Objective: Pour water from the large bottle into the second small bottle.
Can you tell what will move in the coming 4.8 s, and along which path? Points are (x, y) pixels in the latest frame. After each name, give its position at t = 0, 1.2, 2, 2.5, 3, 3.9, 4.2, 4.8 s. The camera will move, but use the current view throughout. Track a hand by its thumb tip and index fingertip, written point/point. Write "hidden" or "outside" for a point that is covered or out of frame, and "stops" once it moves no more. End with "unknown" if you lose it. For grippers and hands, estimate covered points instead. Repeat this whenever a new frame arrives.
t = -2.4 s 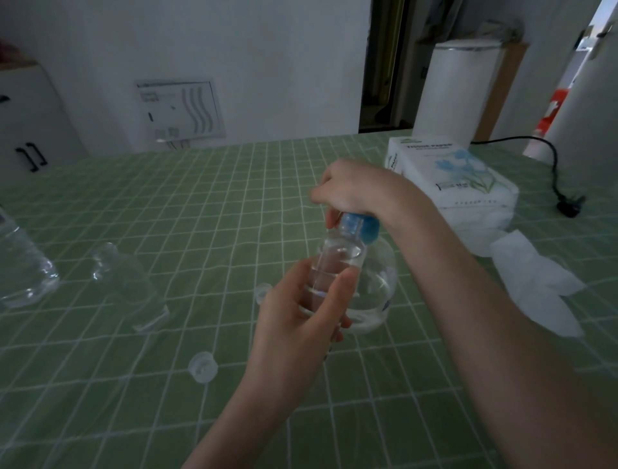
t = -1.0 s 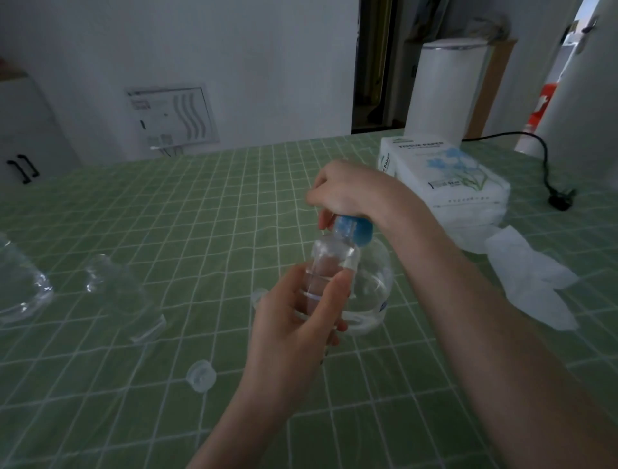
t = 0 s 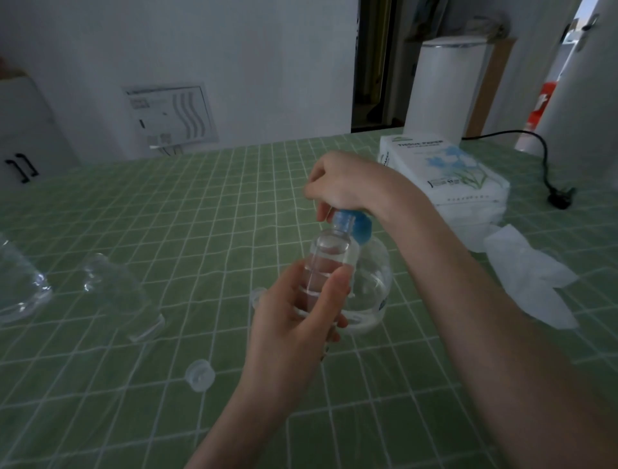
left hand: (347, 275)/(354, 271) (354, 272)/(354, 274) (349, 276)/(352, 280) (345, 273)/(353, 271) (348, 272)/(353, 269) (345, 277)/(351, 269) (350, 277)/(344, 270) (343, 282)/(342, 259)
right hand: (304, 188)/(308, 192) (308, 191)/(309, 195) (307, 194)/(309, 197) (305, 188)/(307, 192) (305, 182)/(310, 190) (307, 176)/(309, 188) (307, 175)/(310, 188) (309, 141)/(292, 151)

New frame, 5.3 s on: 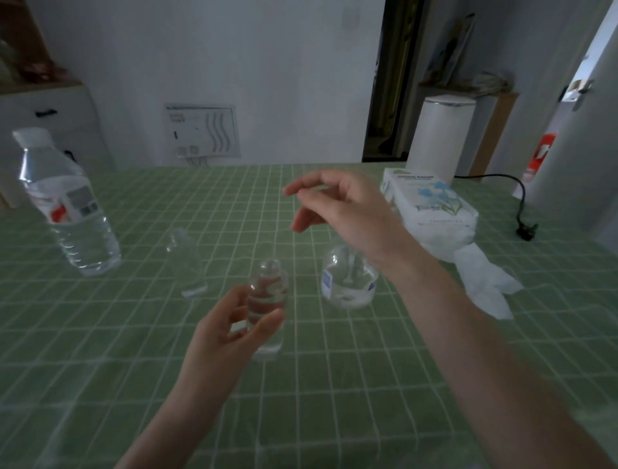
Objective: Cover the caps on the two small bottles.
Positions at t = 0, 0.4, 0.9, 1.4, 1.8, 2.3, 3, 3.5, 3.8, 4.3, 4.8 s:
small clear plastic bottle: (267, 308) (195, 345) (191, 342) (217, 342) (224, 344) (228, 344) (233, 333) stops
small translucent bottle cap: (237, 319) (237, 319) (234, 306) (248, 293) (240, 291) (238, 288) (238, 283) (248, 279) (242, 278) (248, 280) (243, 280)
left hand: (279, 322)/(282, 295) (210, 354)/(213, 326) (203, 348)/(207, 320) (229, 348)/(235, 319) (238, 354)/(243, 328) (239, 347)/(244, 312) (246, 342)/(250, 314) (253, 336)/(255, 309) stops
right hand: (299, 198)/(282, 197) (231, 321)/(246, 295) (221, 311)/(225, 297) (242, 307)/(242, 285) (241, 301)/(225, 277) (243, 296)/(216, 272) (229, 292)/(222, 278) (221, 295)/(241, 275) (236, 288)/(230, 277) (229, 295)/(231, 281) (226, 293)/(234, 279)

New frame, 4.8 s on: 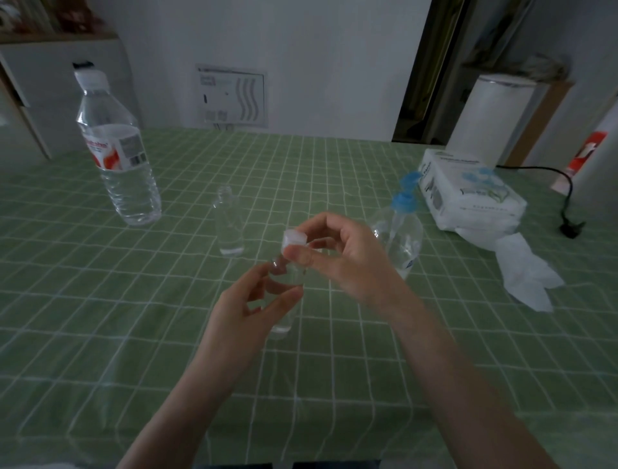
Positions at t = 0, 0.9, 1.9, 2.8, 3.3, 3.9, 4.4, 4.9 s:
small clear plastic bottle: (284, 288) (282, 287) (272, 250) (269, 243) stops
small clear plastic bottle: (228, 221) (228, 221) (228, 221) (228, 221) (229, 221) (234, 281) (264, 314) (272, 317)
small translucent bottle cap: (295, 241) (290, 240) (271, 217) stops
small translucent bottle cap: (315, 245) (315, 245) (315, 245) (314, 255) (318, 271) (289, 267) stops
left hand: (301, 294)/(299, 271) (298, 293)/(299, 270) (283, 259)/(281, 241) (225, 239)/(207, 227) (246, 224)/(236, 217) (256, 289)/(254, 272) (291, 329)/(291, 303) (298, 332)/(297, 309)
right hand: (279, 252)/(287, 239) (280, 248)/(282, 225) (299, 251)/(306, 220) (305, 258)/(309, 241) (303, 274)/(307, 256) (276, 280)/(277, 255) (283, 277)/(284, 251) (288, 271)/(278, 242)

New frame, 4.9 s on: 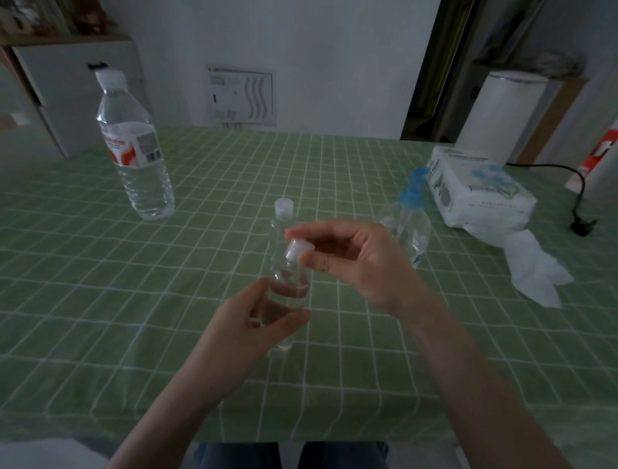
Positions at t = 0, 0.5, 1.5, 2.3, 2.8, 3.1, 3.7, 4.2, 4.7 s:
small clear plastic bottle: (286, 300) (285, 303) (286, 288) (284, 286) (285, 289) (288, 287) stops
small translucent bottle cap: (299, 250) (300, 250) (295, 243) (291, 241) (293, 243) stops
left hand: (308, 320)/(307, 299) (306, 323)/(306, 297) (307, 312)/(307, 285) (305, 306)/(306, 280) (306, 309)/(306, 285) (310, 308)/(310, 282) stops
right hand: (299, 261)/(289, 233) (304, 255)/(284, 229) (292, 242)/(281, 212) (291, 238)/(289, 218) (296, 245)/(290, 232) (288, 245)/(293, 223) (290, 247)/(282, 228) (285, 248)/(283, 228) (293, 252)/(285, 227)

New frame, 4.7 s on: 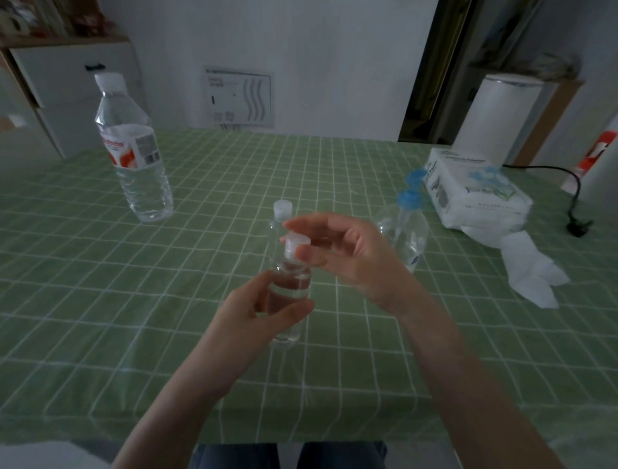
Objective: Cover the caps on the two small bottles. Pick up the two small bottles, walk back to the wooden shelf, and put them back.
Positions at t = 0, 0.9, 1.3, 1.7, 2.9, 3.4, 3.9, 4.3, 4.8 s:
small clear plastic bottle: (278, 236) (278, 236) (279, 235) (271, 197) (337, 191) (271, 189) outside hidden hidden
small clear plastic bottle: (290, 291) (261, 283) (242, 250) (237, 228) (192, 252) (105, 315) outside hidden hidden
small translucent bottle cap: (283, 210) (283, 210) (283, 210) (285, 189) (344, 178) (275, 177) (5, 203) outside outside
small translucent bottle cap: (296, 247) (259, 237) (237, 209) (232, 196) (183, 216) (84, 268) outside hidden hidden
left hand: (310, 311)/(309, 287) (280, 295)/(281, 271) (257, 257)/(260, 241) (249, 231)/(253, 224) (226, 255)/(223, 240) (131, 305)/(140, 294) outside unknown
right hand: (292, 254)/(284, 229) (296, 226)/(298, 205) (265, 242)/(280, 215) (268, 224)/(273, 211) (335, 220)/(329, 222) (268, 223)/(264, 234) outside/(18, 275) outside outside

